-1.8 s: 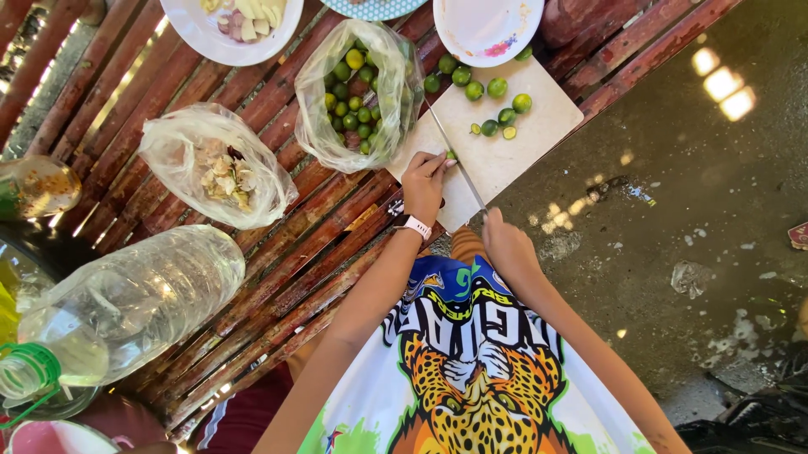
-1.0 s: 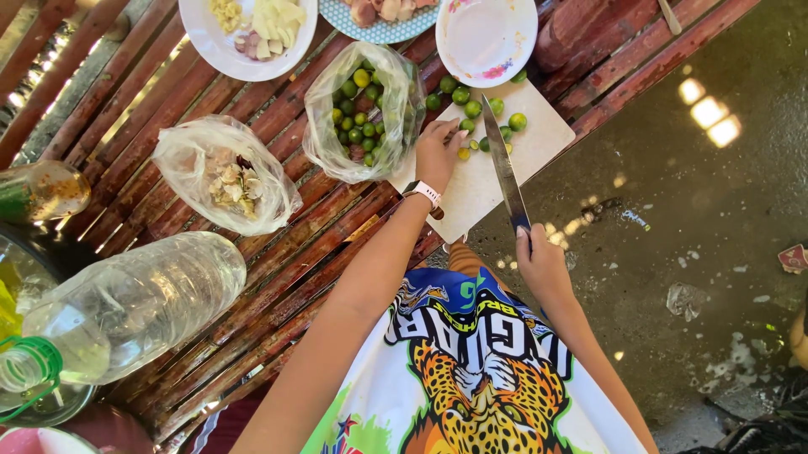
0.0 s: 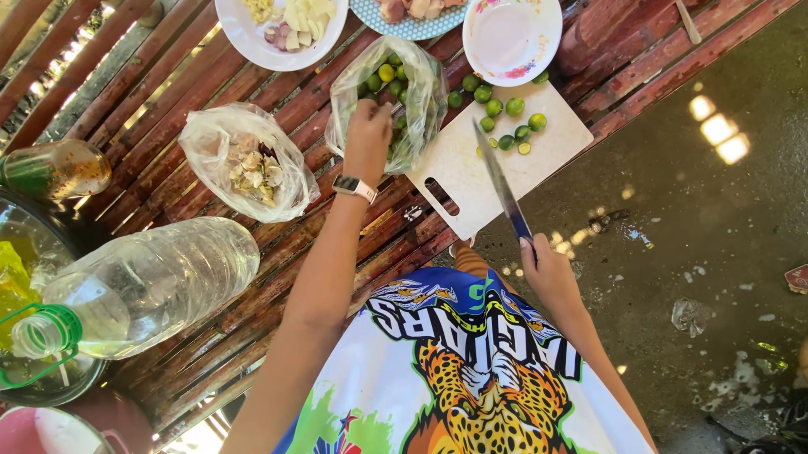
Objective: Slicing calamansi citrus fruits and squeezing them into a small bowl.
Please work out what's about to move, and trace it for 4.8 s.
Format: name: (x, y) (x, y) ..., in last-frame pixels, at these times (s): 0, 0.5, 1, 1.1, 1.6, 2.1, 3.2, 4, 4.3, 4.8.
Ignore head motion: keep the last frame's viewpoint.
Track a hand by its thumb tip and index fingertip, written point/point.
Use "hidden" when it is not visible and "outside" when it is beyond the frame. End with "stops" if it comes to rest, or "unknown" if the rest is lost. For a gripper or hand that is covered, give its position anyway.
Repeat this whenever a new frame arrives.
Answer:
kitchen knife with blue handle: (505, 195) (510, 194) (493, 204) (493, 204) (484, 183) (496, 172) (492, 172) stops
small green calamansi: hidden (468, 172) (467, 173) (469, 172) (473, 171) (463, 172) (445, 101) stops
left hand: (387, 130)/(395, 112) (465, 175)/(463, 171) (467, 175)/(462, 169) (467, 176)/(462, 170) (467, 178)/(464, 171) (459, 175)/(457, 169) (385, 72)/(409, 52) (388, 102)/(402, 65) (373, 87)/(392, 51) (397, 99)/(396, 68)
right hand: (522, 244)/(529, 252) (533, 241)/(543, 250) (513, 256)/(522, 263) (512, 256)/(521, 263) (498, 226)/(509, 232) (507, 219)/(512, 224) (504, 218)/(513, 226) (504, 220)/(511, 230) (501, 221)/(509, 232) (504, 226)/(513, 235)

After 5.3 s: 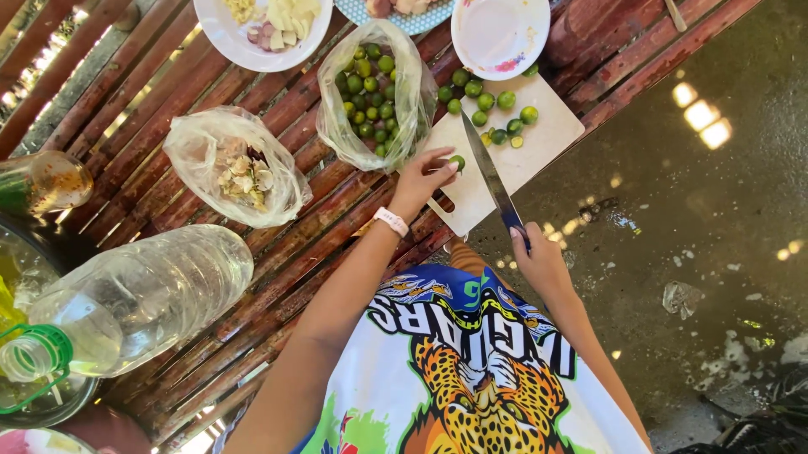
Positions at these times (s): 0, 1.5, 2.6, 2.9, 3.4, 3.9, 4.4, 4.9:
kitchen knife with blue handle: (496, 189) (474, 189) (464, 182) (492, 162) (500, 173) (501, 172) (497, 176) (481, 192)
small green calamansi: (457, 163) (451, 165) (449, 164) (458, 159) (465, 111) stops
small green calamansi: hidden hidden hidden hidden hidden hidden (433, 134) (458, 176)
left hand: (453, 166)/(455, 153) (450, 165)/(444, 165) (447, 164)/(441, 166) (454, 156)/(449, 159) (426, 133)/(425, 119) (362, 89)/(356, 69) (430, 145)/(427, 123) (462, 181)/(454, 179)
right hand: (513, 232)/(521, 240) (499, 236)/(509, 238) (481, 226)/(492, 228) (509, 212)/(518, 219) (516, 220)/(524, 226) (516, 219)/(524, 226) (513, 220)/(523, 227) (503, 234)/(512, 240)

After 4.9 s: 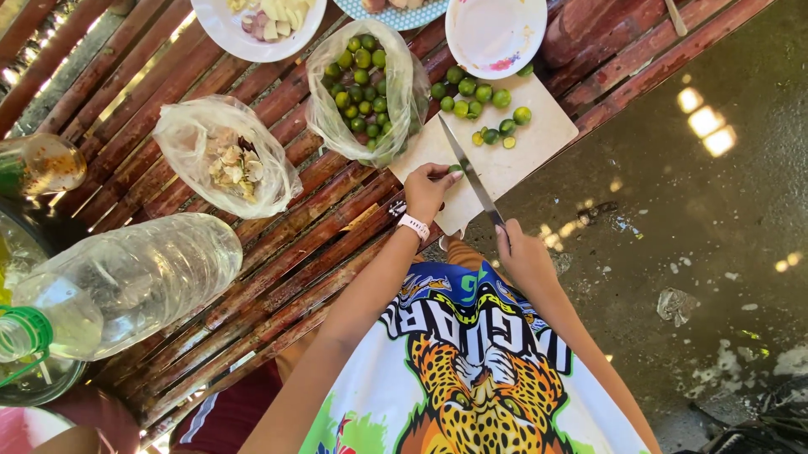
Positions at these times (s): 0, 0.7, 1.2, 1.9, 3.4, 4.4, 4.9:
kitchen knife with blue handle: (477, 187) (467, 171) (466, 173) (503, 151) (498, 186) (482, 182) (469, 164)
small green calamansi: (454, 170) (457, 163) (457, 164) (479, 105) stops
small green calamansi: hidden hidden hidden hidden (458, 141) (458, 161) (457, 160)
left hand: (458, 175)/(451, 173) (457, 168)/(446, 163) (458, 168)/(447, 164) (438, 115)/(437, 105) (445, 145)/(455, 129) (460, 168)/(450, 159) (460, 166)/(450, 159)
right hand: (498, 231)/(507, 236) (484, 221)/(492, 224) (479, 215)/(489, 219) (514, 202)/(523, 211) (520, 231)/(529, 242) (505, 229)/(515, 238) (485, 206)/(495, 213)

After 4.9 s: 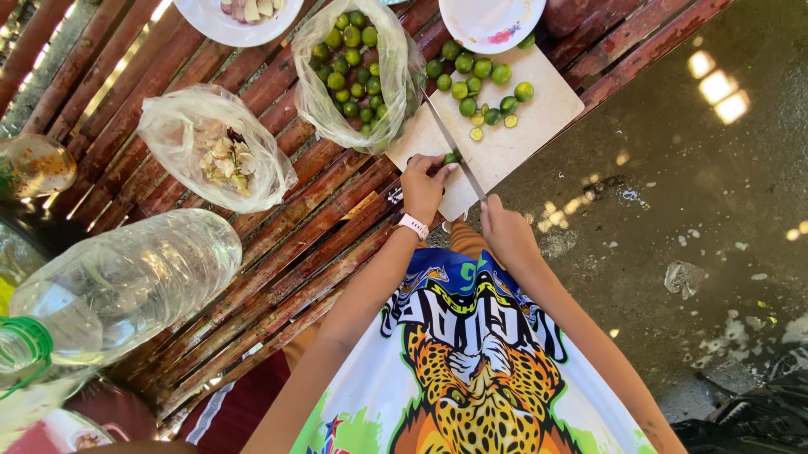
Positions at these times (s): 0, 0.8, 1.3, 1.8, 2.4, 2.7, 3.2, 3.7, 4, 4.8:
kitchen knife with blue handle: (463, 164) (477, 157) (500, 150) (490, 154) (491, 164) (490, 173) (489, 181) (480, 171) (476, 167) (494, 144)
small green calamansi: (451, 159) (450, 161) (467, 116) stops
small yellow-green calamansi: hidden hidden hidden hidden (425, 115) (455, 153) (457, 152) (458, 154) (459, 152) (449, 144)
left hand: (454, 166)/(444, 158) (453, 167)/(441, 158) (460, 136)/(454, 119) (365, 42)/(358, 17) (419, 125)/(419, 107) (457, 162)/(452, 153) (459, 158)/(452, 150) (459, 162)/(453, 152) (459, 161)/(452, 151) (453, 150)/(444, 141)
right hand: (481, 206)/(492, 214) (495, 203)/(504, 212) (517, 198)/(527, 206) (508, 208)/(517, 214) (515, 211)/(524, 219) (515, 221)/(526, 228) (515, 229)/(525, 235) (505, 218)/(515, 223) (500, 216)/(510, 218) (517, 197)/(525, 205)

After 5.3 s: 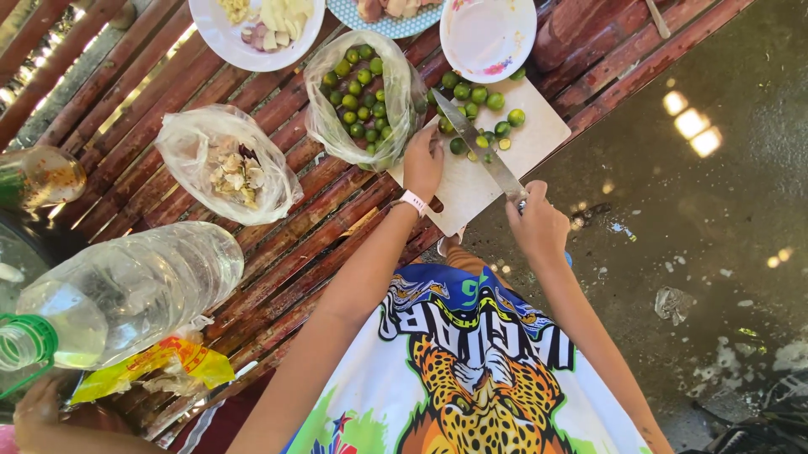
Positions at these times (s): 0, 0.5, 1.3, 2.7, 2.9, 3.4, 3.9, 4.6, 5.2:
kitchen knife with blue handle: (490, 161) (502, 170) (468, 169) (465, 195) (463, 194) (456, 183) (454, 181) (510, 175) (481, 188)
small yellow-green calamansi: hidden hidden hidden (442, 175) (443, 173) (444, 173) (445, 173) (466, 139) (470, 140)
left hand: (441, 143)/(436, 125) (466, 151)/(491, 124) (339, 89)/(347, 68) (447, 182)/(437, 168) (446, 180)/(437, 173) (446, 181)/(440, 171) (446, 182)/(438, 172) (471, 148)/(456, 142) (369, 149)/(365, 141)
right hand: (509, 202)/(532, 191) (519, 214)/(553, 188) (501, 223)/(506, 215) (489, 241)/(499, 243) (484, 240)/(493, 243) (478, 228)/(486, 228) (471, 222)/(481, 225) (525, 226)/(533, 235) (509, 227)/(519, 231)

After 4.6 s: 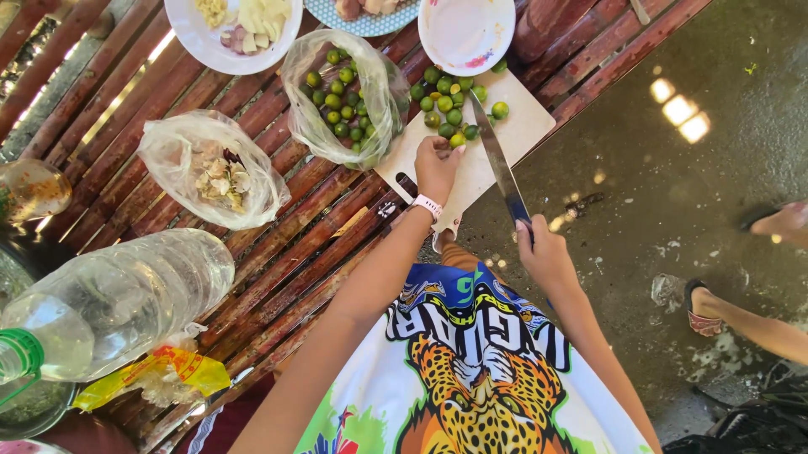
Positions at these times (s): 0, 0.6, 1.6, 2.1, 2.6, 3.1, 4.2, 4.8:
kitchen knife with blue handle: (502, 174) (474, 188) (472, 193) (473, 199) (461, 203) (462, 201) (443, 178) (445, 176)
small dark green calamansi: hidden hidden (359, 98) (421, 174) (429, 175) (434, 170) stops
left hand: (463, 148)/(447, 142) (360, 153)/(355, 145) (369, 110)/(359, 92) (423, 182)/(423, 161) (432, 182)/(426, 171) stops
right hand: (519, 225)/(527, 234) (503, 227)/(513, 230) (500, 235)/(510, 239) (499, 241)/(508, 247) (489, 248)/(497, 250) (489, 248)/(500, 254) (466, 222)/(476, 225) (464, 216)/(474, 220)

